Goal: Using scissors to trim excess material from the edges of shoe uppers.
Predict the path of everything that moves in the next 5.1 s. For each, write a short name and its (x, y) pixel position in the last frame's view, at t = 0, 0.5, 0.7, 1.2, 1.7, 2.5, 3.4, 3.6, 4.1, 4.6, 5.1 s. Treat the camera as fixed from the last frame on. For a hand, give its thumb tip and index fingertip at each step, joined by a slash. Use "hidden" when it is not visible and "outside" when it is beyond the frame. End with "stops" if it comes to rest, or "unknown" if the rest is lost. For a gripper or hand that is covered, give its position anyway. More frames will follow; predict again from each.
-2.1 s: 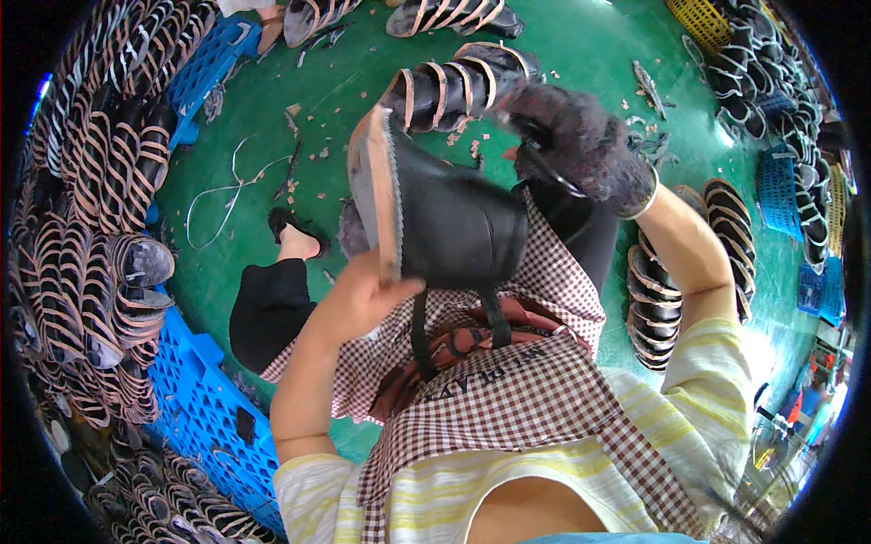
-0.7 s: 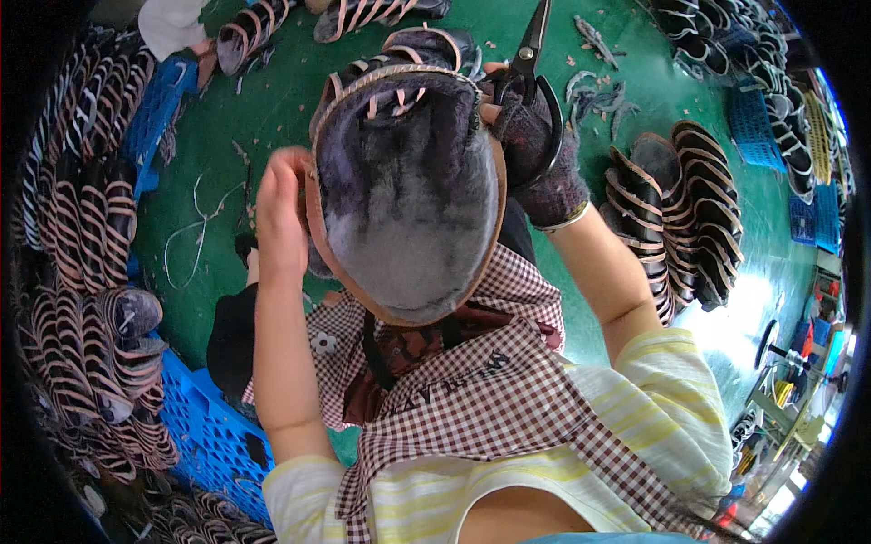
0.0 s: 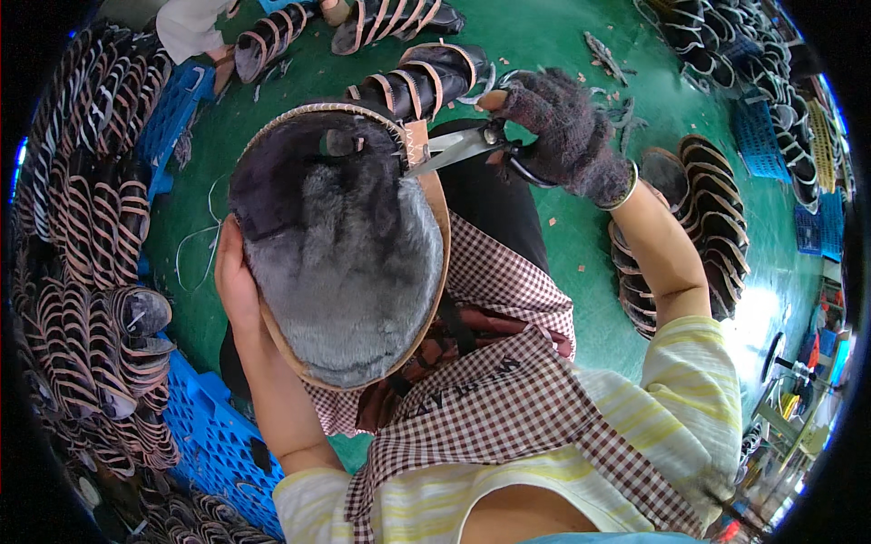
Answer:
black-handled scissors: (487, 139) (438, 109) (418, 103) (399, 125) (357, 147) (296, 129) (398, 191) (385, 203) (361, 203) (358, 215) (354, 230)
black fur-lined shoe upper: (340, 245) (347, 263) (343, 281) (321, 303) (302, 312) (302, 255) (222, 241) (213, 246) (232, 247) (239, 242) (272, 240)
left hand: (232, 223)/(253, 201) (243, 234)/(260, 219) (245, 233)/(264, 225) (258, 226)/(276, 225) (270, 200)/(296, 205) (257, 136)/(284, 125) (227, 253)/(228, 223) (231, 254)/(234, 226) (259, 253)/(264, 221) (266, 247)/(280, 231) (242, 204)/(261, 218)
right hand: (501, 156)/(487, 97) (481, 122)/(450, 63) (464, 111)/(428, 65) (445, 101)/(397, 81) (398, 99)/(343, 87) (327, 132)/(302, 88) (432, 200)/(391, 152) (430, 214)/(378, 174) (387, 245)/(367, 178) (385, 257)/(354, 187) (381, 244)/(357, 199)

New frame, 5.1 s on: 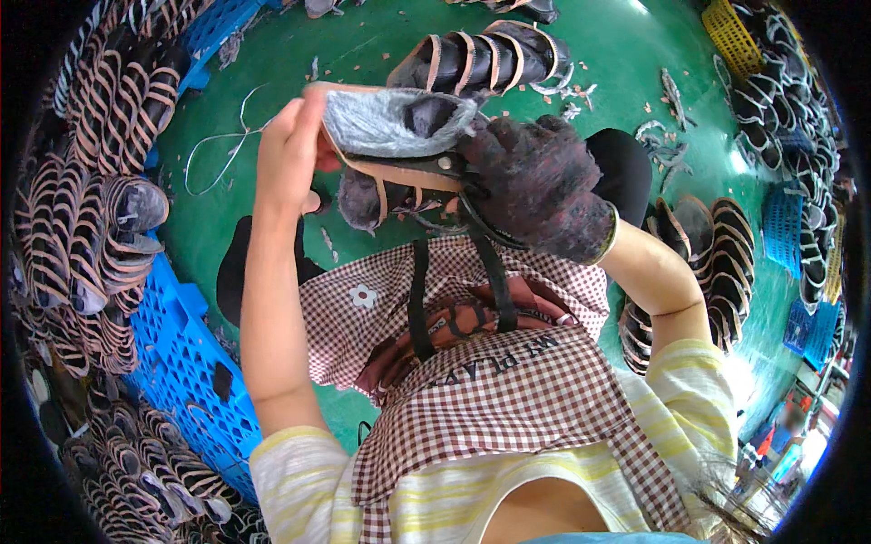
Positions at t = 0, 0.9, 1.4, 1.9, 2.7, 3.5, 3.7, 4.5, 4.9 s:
black-handled scissors: (449, 166) (458, 171) (457, 170) (527, 103) (482, 93) (486, 68) (471, 87) (642, 134) (636, 131)
black fur-lined shoe upper: (397, 136) (390, 132) (381, 121) (364, 106) (311, 166) (370, 193) stops
black fur-lined shoe upper: (419, 65) (419, 65) (419, 65) (419, 65) (419, 65) (427, 54) (407, 50) (541, 165) (573, 166)
left hand: (324, 98)/(335, 122) (327, 148)/(355, 132) (388, 173)/(395, 169) (398, 176)/(398, 166) (325, 163)/(321, 168) (434, 79)/(431, 77) (390, 64)/(396, 63) (549, 105)/(552, 82) (544, 110)/(550, 104)
right hand: (471, 191)/(468, 136) (463, 222)/(463, 151) (461, 223)/(460, 150) (476, 129)/(475, 117) (457, 109)/(458, 81) (498, 76)/(493, 51) (487, 93)/(475, 61) (625, 140)/(632, 109) (634, 134)/(635, 109)

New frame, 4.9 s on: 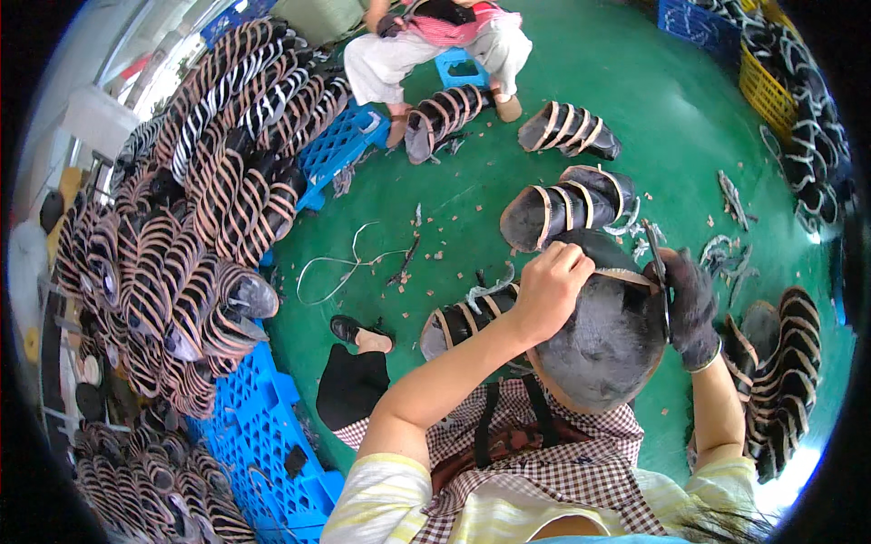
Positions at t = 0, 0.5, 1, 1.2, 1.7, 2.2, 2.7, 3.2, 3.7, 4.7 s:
black-handled scissors: (661, 276) (664, 270) (661, 251) (642, 280) (606, 310) (621, 269) (566, 254) (551, 262) (522, 283) (543, 211)
black fur-lined shoe upper: (599, 324) (593, 329) (571, 313) (569, 315) (523, 337) (506, 336) (499, 361) (480, 369) (472, 333) (461, 291)
left hand: (579, 277)/(584, 271) (537, 273)/(533, 274) (486, 264)/(493, 269) (465, 259)/(483, 253) (424, 265)/(455, 257) (391, 270)/(420, 263) (409, 296)/(426, 284) (424, 292)/(433, 309) (442, 294)/(436, 315) (423, 311)/(432, 294)
right hand: (660, 280)/(660, 256) (643, 299)/(647, 267) (632, 276)/(642, 246) (623, 320)/(626, 276) (600, 331)/(606, 283) (615, 297)/(624, 258) (593, 270)/(579, 226) (580, 275)/(566, 240) (554, 297)/(534, 258) (534, 227)/(547, 204)

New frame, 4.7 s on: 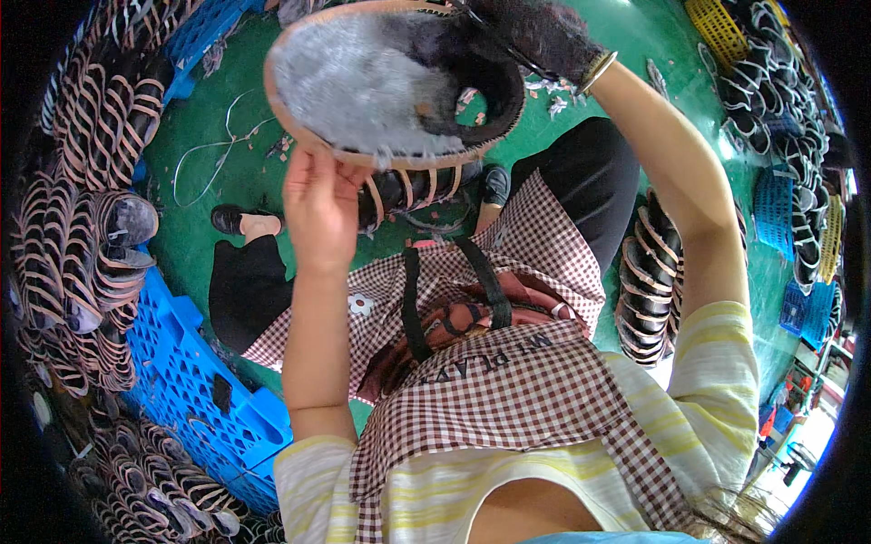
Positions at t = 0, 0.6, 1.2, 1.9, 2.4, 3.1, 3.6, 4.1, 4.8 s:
black-handled scissors: (483, 24) (469, 137) (469, 146) (423, 161) (432, 162) (422, 163) (465, 97) (474, 76) (515, 24)
black fur-lined shoe upper: (392, 84) (348, 100) (363, 114) (351, 144) (343, 128) (318, 118) (371, 116) (268, 188) (322, 207)
black fur-lined shoe upper: (438, 55) (438, 55) (438, 55) (438, 55) (438, 55) (438, 55) (438, 55) (438, 55) (417, 71)
left hand: (320, 151)/(330, 127) (270, 157)/(278, 111) (331, 154)/(350, 122) (278, 118)/(306, 129) (300, 149)/(325, 137) (353, 177)/(355, 173) (286, 174)/(297, 167) (289, 176)/(285, 178) (444, 76)/(439, 72)
right hand: (472, 39)/(487, 20) (499, 169)/(472, 105) (486, 182)/(473, 109) (449, 184)/(436, 144) (433, 199)/(430, 138) (440, 172)/(426, 138) (433, 132)/(444, 85) (469, 82)/(461, 74) (505, 49)/(506, 23)

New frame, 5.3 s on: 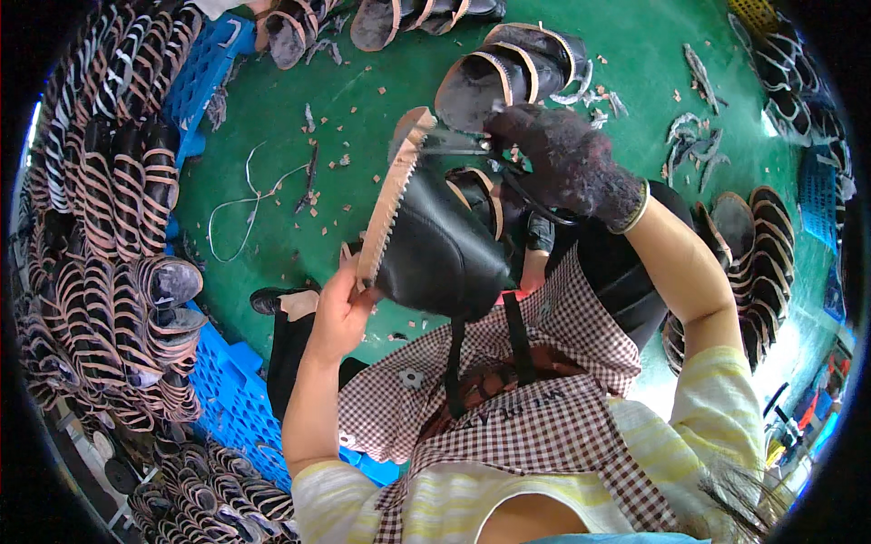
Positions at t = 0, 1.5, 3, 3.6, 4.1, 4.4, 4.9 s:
black-handled scissors: (486, 147) (652, 229) (642, 201) (583, 231) (522, 233) (467, 295) (478, 155)
black fur-lined shoe upper: (429, 231) (590, 390) (501, 464) (439, 470) outside outside (405, 514)
left hand: (372, 291)/(377, 255) (544, 282)/(539, 246) (292, 286)/(311, 266) (262, 313)/(287, 279) (313, 341)/(330, 335) (353, 355)/(362, 346) (302, 296)/(324, 272)
right hand: (505, 178)/(494, 124) (623, 247)/(662, 205) (604, 269)/(608, 196) (592, 250)/(591, 208) (548, 279)/(550, 203) (530, 310)/(498, 276) (432, 153)/(424, 105)

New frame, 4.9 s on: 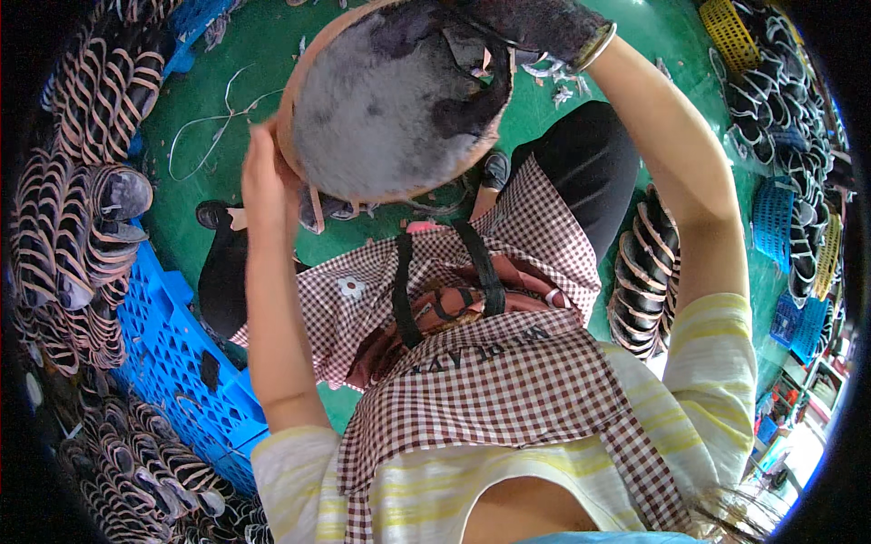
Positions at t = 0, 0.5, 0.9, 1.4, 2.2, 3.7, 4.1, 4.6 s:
black-handled scissors: (470, 20) (464, 9) (473, 117) (432, 134) (381, 165) (450, 71) (405, 130) hidden
black fur-lined shoe upper: (395, 102) (387, 82) (327, 96) (346, 104) (296, 149) (301, 120) (348, 83) (234, 182)
left hand: (277, 121)/(301, 113) (333, 137)/(348, 125) (256, 156)/(264, 114) (307, 153)/(319, 123) (201, 175)/(219, 150) (348, 185)/(350, 174) (265, 129)/(307, 125) (263, 174)/(256, 180)
right hand: (438, 6)/outside (461, 22)/(464, 11) (490, 131)/(477, 78) (460, 156)/(444, 101) (401, 199)/(393, 143) (419, 121)/(412, 92) (391, 135)/(379, 99) (464, 25)/(472, 19)

